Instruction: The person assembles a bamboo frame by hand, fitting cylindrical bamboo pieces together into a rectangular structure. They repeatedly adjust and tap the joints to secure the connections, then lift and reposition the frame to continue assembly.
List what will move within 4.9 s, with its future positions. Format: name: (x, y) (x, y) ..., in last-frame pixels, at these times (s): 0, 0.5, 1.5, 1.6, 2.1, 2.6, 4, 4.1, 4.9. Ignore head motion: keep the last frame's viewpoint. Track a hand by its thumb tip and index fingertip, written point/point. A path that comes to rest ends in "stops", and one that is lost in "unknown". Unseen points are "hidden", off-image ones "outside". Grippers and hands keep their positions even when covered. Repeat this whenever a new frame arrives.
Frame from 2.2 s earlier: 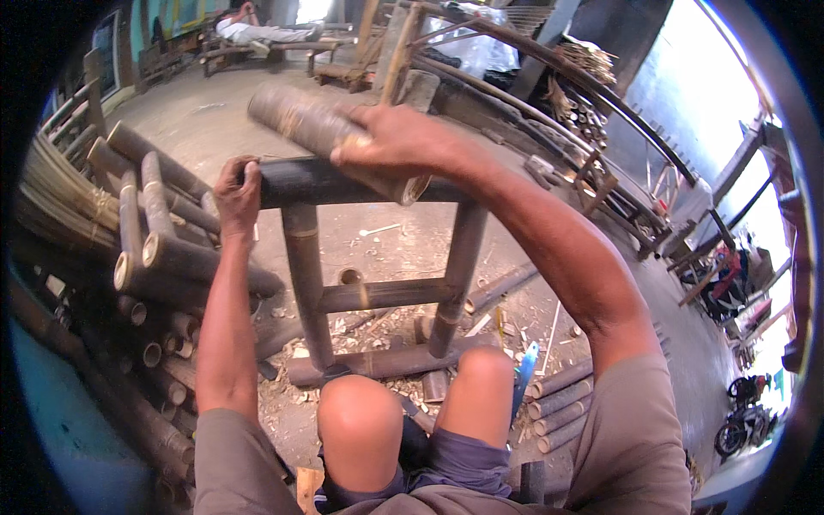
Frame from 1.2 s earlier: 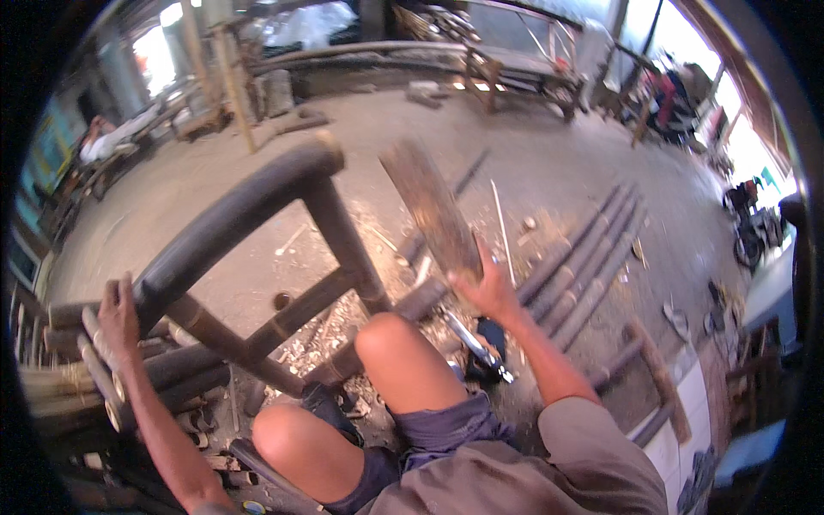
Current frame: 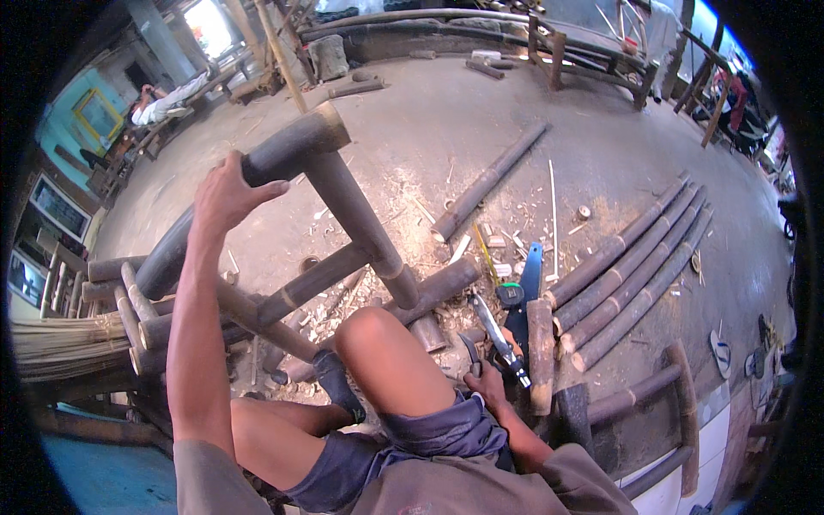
bamboo frame with middle crossbar: (309, 283) (308, 285) (313, 282) (315, 281) (305, 293) (297, 304) (278, 313) (279, 314) (278, 338)
curved-blade knife: (471, 355) (370, 181) (357, 181) (369, 179) (484, 343) hidden (354, 399) (354, 399) hidden
left hand: (284, 190)/(243, 157) (325, 188)/(275, 142) (332, 172)/(276, 142) (331, 180)/(277, 140) (309, 148)/(274, 156) (281, 156)/(260, 189) (148, 252)/(161, 273) (146, 255)/(159, 274) (249, 353)/(242, 345)
right hand: (463, 374)/(477, 358) (388, 212)/(390, 179) (361, 210)/(368, 179) (375, 201)/(381, 172) (482, 360)/(495, 347) (401, 153)/(421, 183) (229, 183)/(277, 171) (223, 196)/(275, 177) (285, 344)/(242, 268)

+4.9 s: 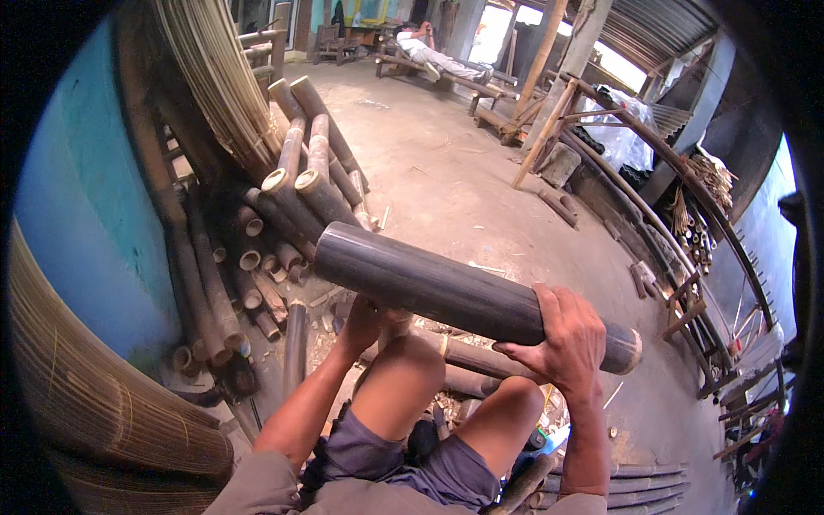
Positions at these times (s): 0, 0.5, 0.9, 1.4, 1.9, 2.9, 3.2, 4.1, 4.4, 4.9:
bamboo frame with middle crossbar: (461, 328) (481, 320) (539, 319) (531, 316) (522, 321) (478, 334) (475, 332) (492, 304) (495, 301) (534, 272)
left hand: (393, 302)/(389, 290) (451, 315)/(446, 294) (517, 281)/(519, 252) (513, 285)/(505, 257) (512, 316)/(505, 286) (409, 290)/(397, 267) (410, 295)/(400, 278) (409, 362)/(401, 365) (362, 372)/(346, 384) (513, 270)/(485, 240)
right hand: (498, 345)/(540, 286) (551, 333)/(585, 293) (637, 315)/(639, 302) (643, 295)/(634, 293) (644, 304)/(634, 294) (540, 337)/(556, 336) (538, 335)/(558, 335) (520, 268)/(540, 232) (509, 265)/(527, 230) (522, 304)/(544, 300)

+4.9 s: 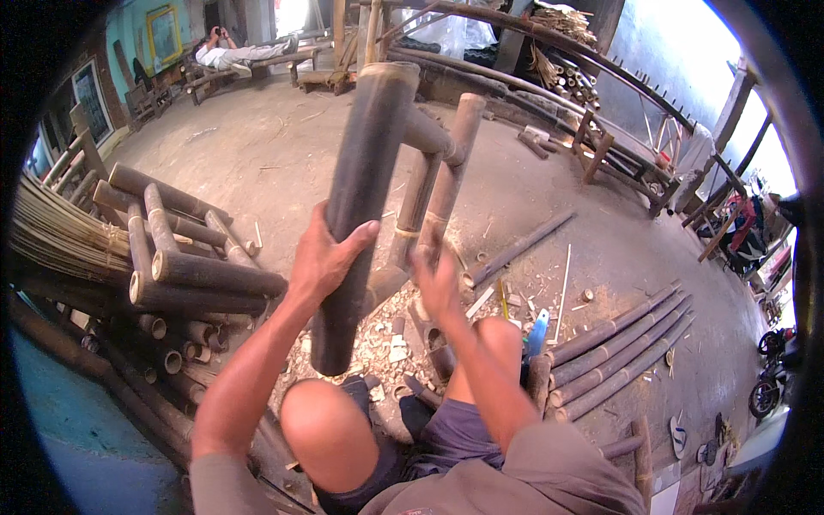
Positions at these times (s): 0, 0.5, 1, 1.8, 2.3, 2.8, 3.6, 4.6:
bamboo frame with middle crossbar: (402, 212) (436, 231) (421, 243) (439, 211) (440, 244) (464, 187) (378, 293) (360, 288)
left hand: (375, 227)/(335, 211) (468, 238)/(414, 205) (436, 250)/(395, 221) (479, 250)/(428, 228) (397, 181)/(459, 170) (568, 205)/(574, 175) (424, 248)/(428, 244) (159, 222)/(123, 224)
right hand: (411, 248)/(436, 228) (453, 343)/(457, 307) (534, 310)/(519, 316) (476, 318)/(513, 288) (460, 367)/(509, 336) (516, 342)/(548, 330) (470, 294)/(495, 277) (501, 423)/(525, 413)

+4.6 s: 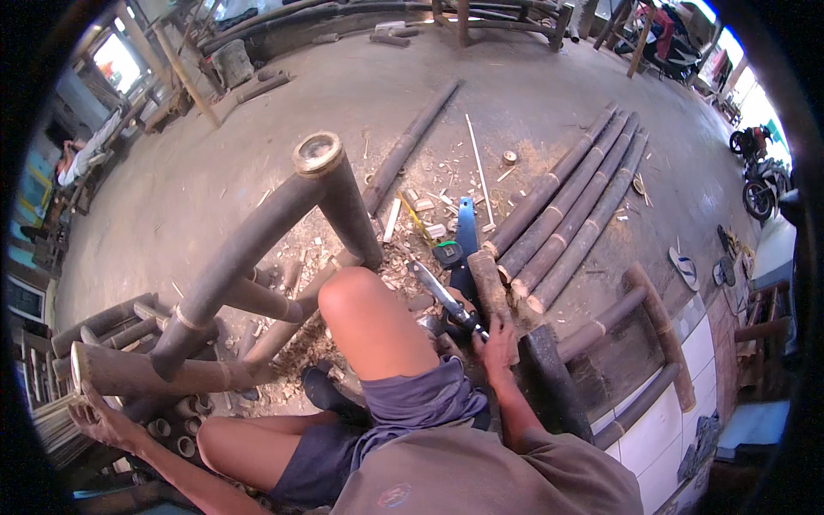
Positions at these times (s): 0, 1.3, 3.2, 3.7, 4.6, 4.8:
bamboo frame with middle crossbar: (251, 296) (255, 288) (305, 252) (307, 236) (368, 233) (371, 210)
short wooden log mallet: (489, 290) (396, 182) hidden hidden hidden hidden
left hand: (83, 382)/(73, 399) (116, 355)/(109, 353) unknown
right hand: (475, 334)/(495, 313) (401, 230)/(423, 181) (354, 352)/(345, 261) (348, 331)/(340, 250) (419, 277)/(390, 263) (465, 316)/(423, 288)

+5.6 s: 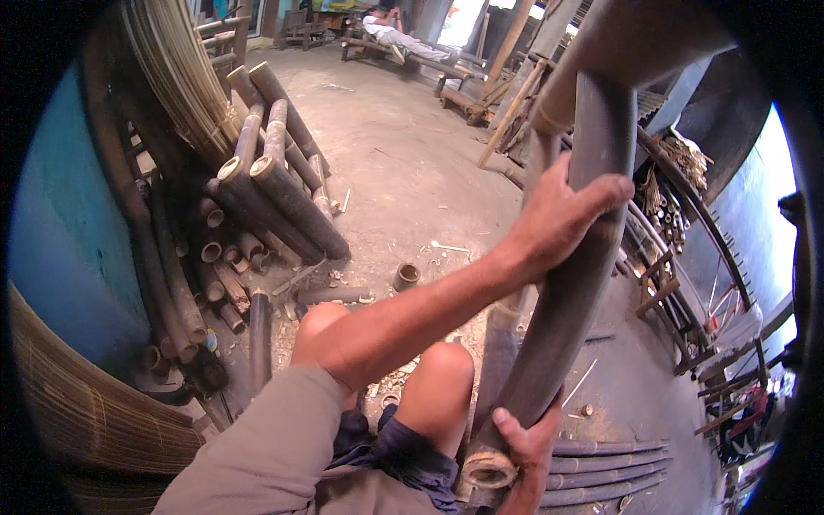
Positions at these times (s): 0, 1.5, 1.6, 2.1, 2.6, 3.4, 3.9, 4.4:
bamboo frame with middle crossbar: (566, 270) (340, 155) (332, 154) (314, 170) (317, 192) stops
left hand: (627, 186)/(603, 177) (356, 173)/(334, 147) (354, 183)/(334, 153) (306, 180)/(296, 152) (312, 321)/(303, 290) (356, 287)/(354, 265) (375, 277)/(372, 257) (377, 263)/(376, 248)
right hand: (497, 412)/(543, 368) (338, 157)/(349, 148) (333, 156)/(344, 150) (317, 209)/(328, 197) (377, 355)/(382, 353) outside outside (483, 513)/(468, 503)

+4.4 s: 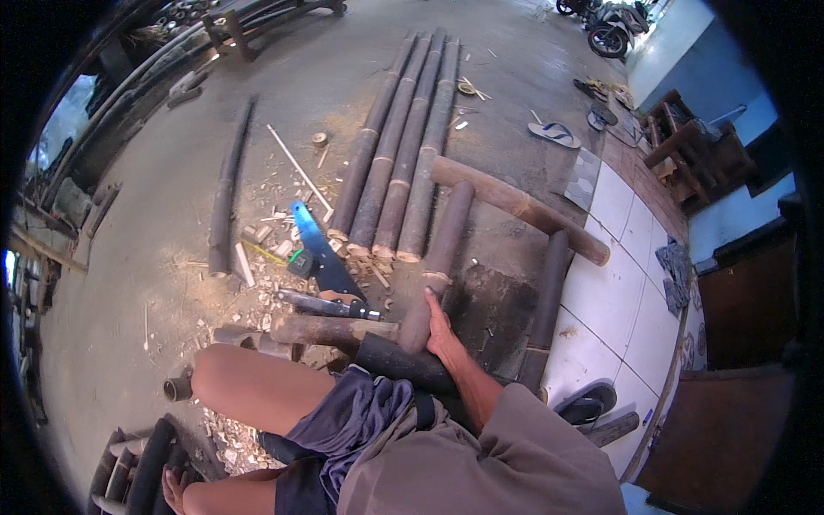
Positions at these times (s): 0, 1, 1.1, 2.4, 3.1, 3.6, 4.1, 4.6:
short wooden log mallet: (330, 331) (330, 331) (330, 331) (330, 331) (330, 331) (330, 331) (299, 313) (148, 370)
open four-piece bamboo frame: (496, 286) (500, 281) (496, 280) (311, 247) (85, 490) (139, 412) (130, 469) (118, 479)
left hand: (164, 458)/(156, 449) (169, 504)/(166, 494) (165, 494)/(163, 484) (202, 255)/(207, 241) unknown
right hand: (428, 290)/(416, 299) (540, 295)/(544, 300) (538, 301)/(538, 307) (477, 329)/(493, 256) (171, 326)/(167, 292) (293, 325)/(292, 284) (339, 323)/(333, 297) (264, 412)/(237, 358)

